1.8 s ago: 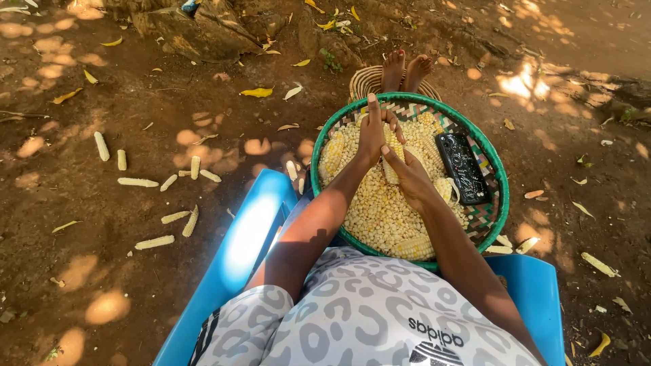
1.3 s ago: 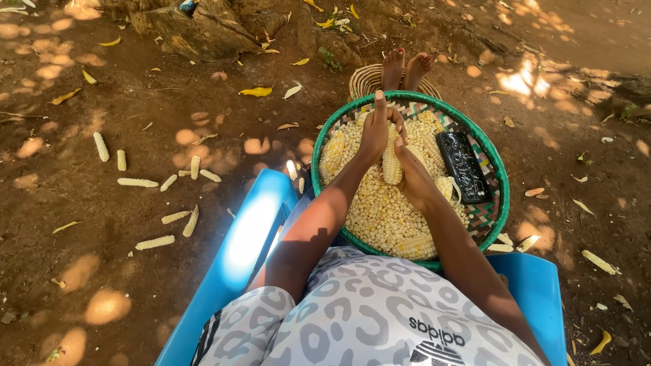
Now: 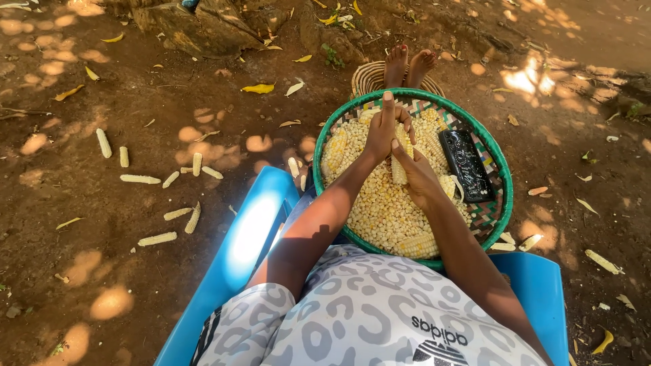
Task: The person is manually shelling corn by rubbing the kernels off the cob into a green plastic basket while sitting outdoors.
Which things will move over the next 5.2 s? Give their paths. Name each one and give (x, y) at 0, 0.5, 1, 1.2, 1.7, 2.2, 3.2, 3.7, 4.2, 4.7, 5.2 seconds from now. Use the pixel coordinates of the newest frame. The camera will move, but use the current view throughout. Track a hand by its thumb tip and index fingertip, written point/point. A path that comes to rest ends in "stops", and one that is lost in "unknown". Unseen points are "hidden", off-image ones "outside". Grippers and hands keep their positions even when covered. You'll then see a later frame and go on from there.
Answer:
left hand: (386, 98)/(410, 131) (387, 95)/(411, 131) (384, 96)/(410, 132) (384, 95)/(409, 131) (384, 95)/(410, 131) (382, 93)/(412, 128) (404, 101)/(423, 131) (407, 98)/(423, 128) (409, 102)/(425, 133) (397, 96)/(416, 129) (406, 93)/(429, 129)
right hand: (390, 142)/(411, 149) (408, 132)/(397, 133) (401, 150)/(408, 149) (410, 134)/(391, 137) (392, 146)/(408, 148) (391, 130)/(406, 137) (406, 144)/(409, 141) (416, 127)/(410, 125) (405, 135)/(416, 133) (410, 140)/(394, 137) (417, 136)/(399, 143)

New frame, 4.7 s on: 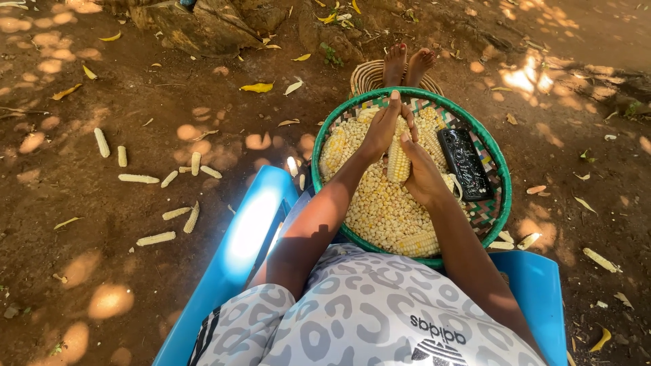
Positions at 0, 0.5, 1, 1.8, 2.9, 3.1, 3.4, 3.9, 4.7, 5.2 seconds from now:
yellow corn cob: (399, 151) (404, 153) (399, 154) (397, 151) (388, 139) stops
left hand: (394, 95)/(414, 128) (404, 91)/(427, 127) (402, 97)/(414, 130) (395, 95)/(409, 127) (369, 86)/(394, 114) (370, 90)/(395, 116) (376, 91)/(398, 117) (363, 90)/(386, 111) stops
right hand: (408, 139)/(392, 135) (415, 135)/(397, 142) (377, 139)/(400, 137) (385, 146)/(407, 142) (388, 150)/(400, 141) (380, 159)/(403, 144) (379, 160)/(393, 142) (377, 163)/(400, 140) (380, 154)/(402, 143) (380, 157)/(396, 148)

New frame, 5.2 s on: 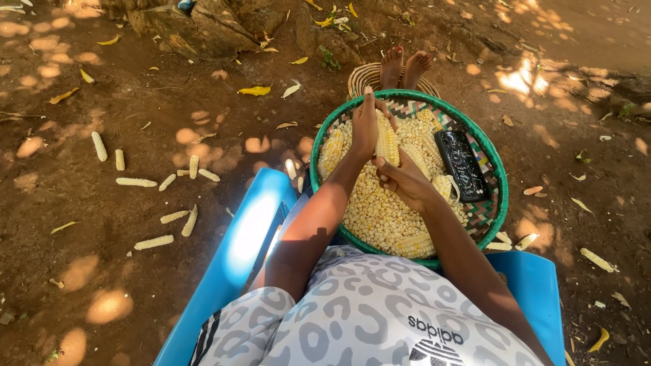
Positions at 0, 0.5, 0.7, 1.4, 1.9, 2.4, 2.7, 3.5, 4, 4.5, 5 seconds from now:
left hand: (366, 91)/(389, 116) (369, 91)/(391, 118) (362, 91)/(383, 114) (362, 94)/(384, 113) (360, 93)/(382, 111) (365, 91)/(387, 112) (367, 89)/(389, 114) (382, 91)/(401, 123) stops
right hand: (379, 158)/(395, 149) (375, 161)/(399, 152) (388, 154)/(396, 151) (388, 154)/(381, 149) (380, 162)/(395, 147) (373, 163)/(387, 143) (400, 143)/(378, 151) (390, 139)/(380, 152) (403, 133)/(375, 149) (389, 142)/(391, 145) (402, 135)/(389, 139)

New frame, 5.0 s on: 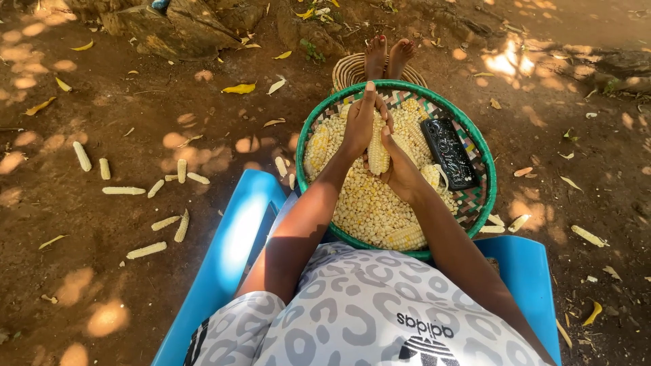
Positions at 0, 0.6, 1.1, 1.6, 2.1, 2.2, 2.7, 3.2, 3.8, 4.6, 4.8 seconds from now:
yellow corn cob: (377, 142) (379, 140) (376, 138) (373, 137) (376, 137) (372, 137) (370, 136) (374, 135) (371, 134) stops
left hand: (368, 87)/(387, 119) (369, 86)/(388, 119) (363, 84)/(385, 116) (356, 83)/(381, 112) (360, 84)/(382, 115) (351, 83)/(375, 111) (352, 82)/(370, 110) (359, 86)/(374, 117) (351, 84)/(370, 111) (340, 87)/(364, 106) (343, 86)/(365, 106)
right hand: (386, 129)/(375, 133) (374, 138)/(379, 140) (374, 133)/(382, 136) (386, 133)/(371, 126) (366, 151)/(365, 146) (377, 139)/(363, 139) (372, 145)/(381, 137) (356, 151)/(383, 138) (364, 147)/(376, 136) (366, 154)/(383, 138) (362, 156)/(385, 137)

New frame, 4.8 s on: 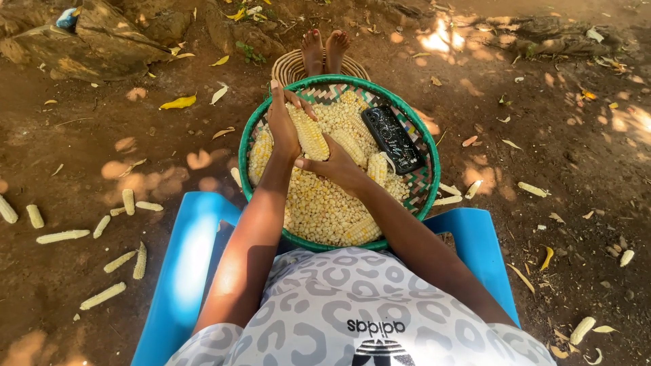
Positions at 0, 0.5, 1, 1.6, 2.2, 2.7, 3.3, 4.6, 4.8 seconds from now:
yellow corn cob: (307, 131) (301, 131) (310, 138) (316, 142) (318, 142) (313, 141) (307, 137) (304, 132) (304, 133)
black smartphone: (393, 139) (393, 139) (393, 139) (393, 139) (393, 139) (393, 139) (392, 136) (400, 114) (397, 116)
left hand: (270, 89)/(298, 106) (267, 86)/(293, 105) (277, 86)/(303, 110) (296, 86)/(319, 118) (296, 86)/(317, 117) (287, 84)/(313, 114) (273, 85)/(301, 107) (270, 83)/(298, 102) (269, 84)/(298, 101)
right hand: (304, 157)/(328, 133) (316, 139)/(305, 137) (314, 137)/(303, 146) (304, 152)/(308, 141) (311, 143)/(320, 137) (320, 131)/(308, 140) (359, 110)/(373, 111) (423, 102)/(380, 101) (420, 104)/(376, 102)

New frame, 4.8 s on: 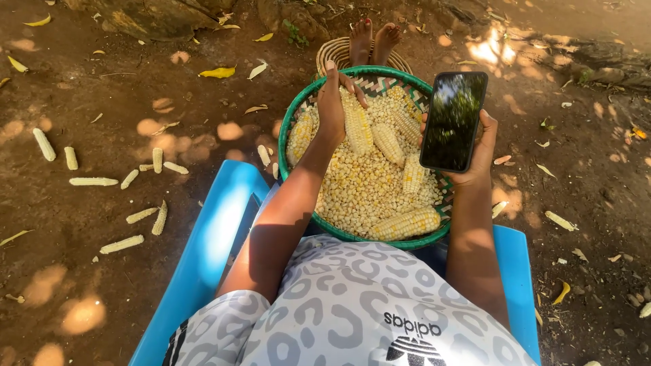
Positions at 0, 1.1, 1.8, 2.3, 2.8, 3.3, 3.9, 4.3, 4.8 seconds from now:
yellow corn cob: (356, 123) (357, 125) (357, 123) (355, 124) (362, 131) (363, 130) (365, 132) (368, 129) (359, 125)
black smartphone: (454, 122) (460, 121) (429, 134) (433, 145) stops
left hand: (332, 68)/(356, 90) (334, 69)/(357, 93) (334, 67)/(358, 91) (328, 70)/(354, 92) (347, 75)/(368, 105) (344, 72)/(368, 100) (355, 73)/(372, 106) (364, 74)/(385, 96) (351, 75)/(368, 94)
right hand: (484, 113)/(434, 104) (465, 111)/(451, 118) (415, 139)/(442, 126) (362, 120)/(360, 118) (357, 143)/(372, 124) (373, 119)/(354, 121) (363, 134)/(377, 128) (385, 112)/(356, 119) (360, 135)/(360, 125)

